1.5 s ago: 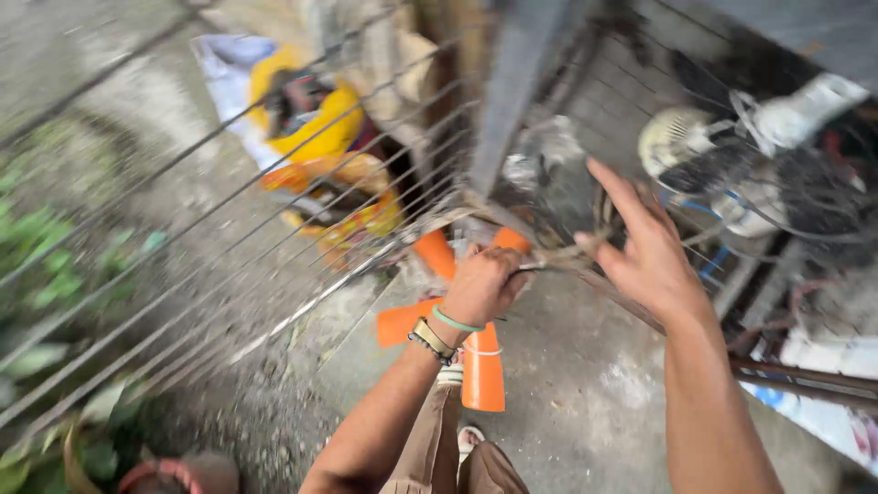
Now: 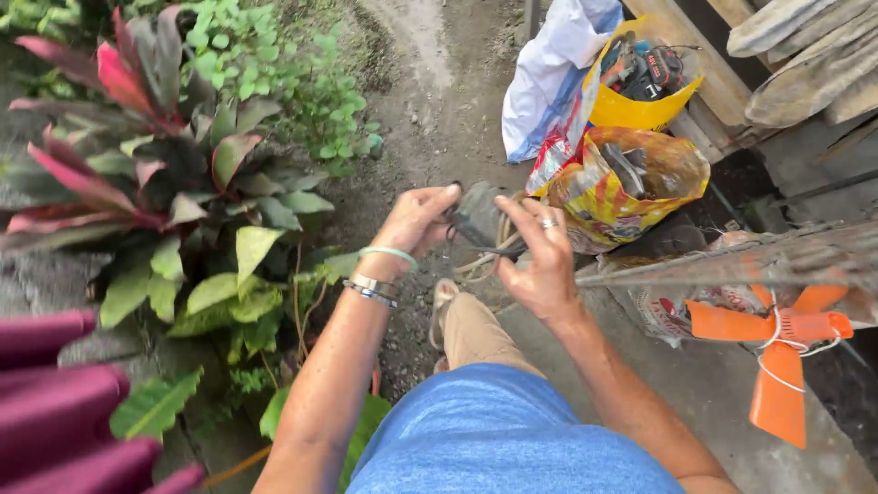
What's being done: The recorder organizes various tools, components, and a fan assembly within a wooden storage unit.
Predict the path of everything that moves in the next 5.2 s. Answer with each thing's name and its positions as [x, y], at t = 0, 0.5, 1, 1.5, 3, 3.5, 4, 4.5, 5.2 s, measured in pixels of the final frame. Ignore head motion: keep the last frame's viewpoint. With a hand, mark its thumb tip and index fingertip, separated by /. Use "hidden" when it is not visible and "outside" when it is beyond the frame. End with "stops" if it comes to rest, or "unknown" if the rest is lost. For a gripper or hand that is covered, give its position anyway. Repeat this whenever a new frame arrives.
dark gray motor with wrapped cord: [483, 220] [542, 126] [580, 118] [668, 109] [664, 105] [664, 105] [664, 105] [664, 105] hidden
left hand: [457, 196]/[464, 206] [543, 132]/[546, 103] [582, 114]/[595, 108] [661, 109]/[662, 109] [560, 201]/[586, 204] [446, 219]/[470, 239] [392, 320]/[420, 355] [457, 373]/[498, 395] outside
right hand: [509, 257]/[505, 201] [540, 165]/[580, 110] [550, 141]/[625, 103] [641, 124]/[694, 107] [541, 219]/[565, 227] [411, 257]/[440, 279] [418, 361]/[434, 380] [485, 415]/[512, 437] outside

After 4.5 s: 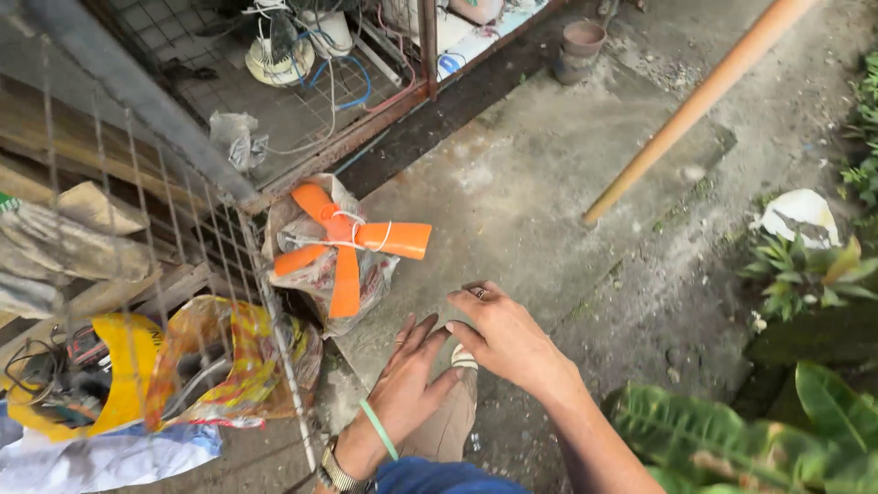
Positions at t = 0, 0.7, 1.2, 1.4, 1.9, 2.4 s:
left hand: [457, 372]/[448, 327] [510, 202]/[504, 167] [510, 140]/[496, 109] [502, 131]/[489, 98] [436, 130]/[412, 107] [401, 84]/[381, 53]
right hand: [454, 327]/[454, 297] [517, 160]/[512, 138] [508, 106]/[499, 87] [493, 82]/[482, 62] [408, 96]/[395, 80] [357, 74]/[349, 64]

